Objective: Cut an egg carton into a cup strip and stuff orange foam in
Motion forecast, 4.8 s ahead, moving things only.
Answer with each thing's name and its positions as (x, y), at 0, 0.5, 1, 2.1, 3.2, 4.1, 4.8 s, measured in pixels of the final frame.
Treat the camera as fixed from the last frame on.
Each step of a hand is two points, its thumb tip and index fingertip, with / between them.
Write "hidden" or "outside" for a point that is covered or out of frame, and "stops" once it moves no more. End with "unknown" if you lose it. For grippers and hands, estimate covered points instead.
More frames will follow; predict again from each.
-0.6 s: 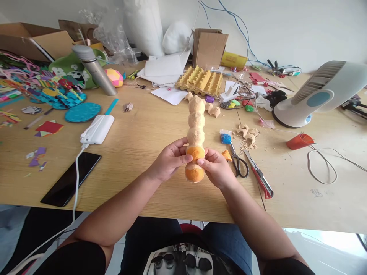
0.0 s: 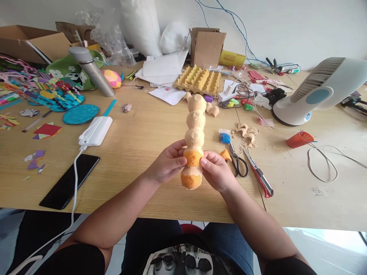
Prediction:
egg carton strip with orange foam: (194, 142) (194, 138) (197, 135) (194, 136) (195, 137) (209, 128) (205, 130)
left hand: (186, 158)/(194, 142) (189, 161)/(195, 140) (196, 165)/(196, 139) (192, 154)/(195, 144) (192, 155)/(197, 142) (205, 137)/(208, 129) (197, 134)/(205, 130)
right hand: (201, 159)/(199, 163) (199, 160)/(199, 161) (199, 156)/(194, 158) (196, 159)/(193, 159) (200, 156)/(194, 157) (214, 142)/(207, 143) (211, 139)/(204, 141)

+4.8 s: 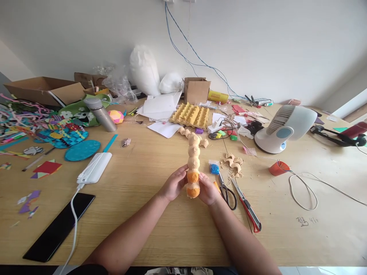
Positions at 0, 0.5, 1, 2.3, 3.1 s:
left hand: (186, 171)/(194, 164) (191, 178)/(194, 167) (187, 176)/(193, 167) (187, 176)/(190, 171) (185, 171)/(191, 167)
right hand: (199, 175)/(194, 175) (199, 176)/(195, 177) (200, 178)/(194, 178) (195, 180)/(191, 183) (201, 174)/(194, 178)

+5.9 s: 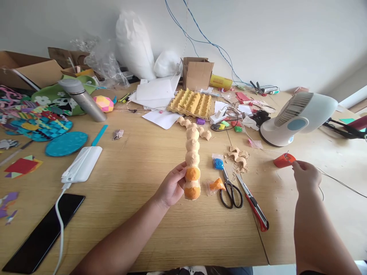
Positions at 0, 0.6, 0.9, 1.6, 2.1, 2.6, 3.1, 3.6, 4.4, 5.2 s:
egg carton strip with orange foam: (193, 163) (194, 162) (192, 161) (191, 161) (190, 161) (195, 165) (192, 170) (192, 173) stops
thin blue sculpting tool: hidden (287, 153) (215, 173) (217, 170) (217, 173) (216, 183) (212, 182) (208, 187) stops
left hand: (188, 168)/(192, 162) (188, 169)/(191, 163) (187, 168)/(191, 163) (186, 166)/(191, 163) (186, 167)/(190, 164) (188, 169)/(193, 168) (186, 171)/(193, 170) (184, 177)/(193, 175) stops

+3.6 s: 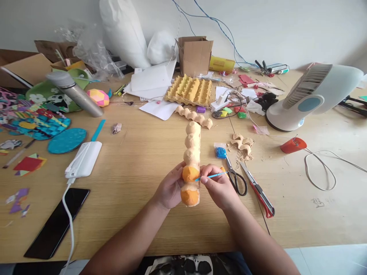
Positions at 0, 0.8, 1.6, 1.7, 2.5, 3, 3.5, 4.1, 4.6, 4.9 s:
egg carton strip with orange foam: (192, 163) (192, 163) (193, 163) (193, 163) (188, 160) (182, 156) stops
left hand: (184, 167)/(193, 165) (185, 167)/(193, 165) (187, 169)/(195, 165) (187, 168)/(195, 166) (183, 164)/(190, 166) (178, 160)/(185, 163) (180, 162)/(186, 163) stops
right hand: (201, 177)/(204, 179) (198, 176)/(202, 177) (200, 175)/(205, 177) (201, 175)/(206, 177) (202, 178)/(205, 181) (198, 183)/(200, 184) stops

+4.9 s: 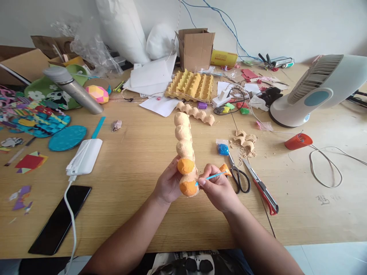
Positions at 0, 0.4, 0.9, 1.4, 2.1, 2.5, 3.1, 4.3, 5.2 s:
egg carton strip with orange foam: (185, 154) (185, 154) (185, 154) (185, 154) (193, 158) (194, 160) (192, 158) stops
left hand: (182, 160)/(188, 161) (182, 158)/(187, 162) (181, 159)/(187, 161) (181, 160)/(187, 161) (187, 165)/(194, 160) stops
right hand: (199, 180)/(204, 181) (200, 180)/(204, 183) (197, 183)/(205, 182) (198, 185)/(203, 184) (202, 175)/(206, 176) (202, 174)/(208, 176) (205, 175)/(207, 178) (205, 171)/(208, 175) (198, 172)/(204, 173)

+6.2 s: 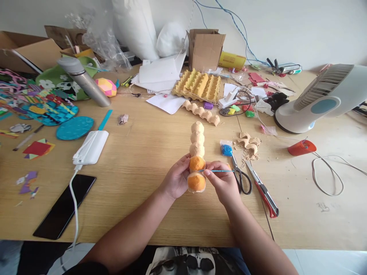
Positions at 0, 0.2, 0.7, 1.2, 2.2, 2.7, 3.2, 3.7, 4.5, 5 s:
right hand: (204, 169)/(208, 172) (204, 169)/(209, 172) (209, 165)/(211, 168) (211, 167)/(211, 168) (205, 169)/(208, 170) (206, 167)/(208, 169) (205, 168)/(208, 169) (206, 167)/(208, 169) (211, 165)/(211, 169) (211, 165)/(210, 168)

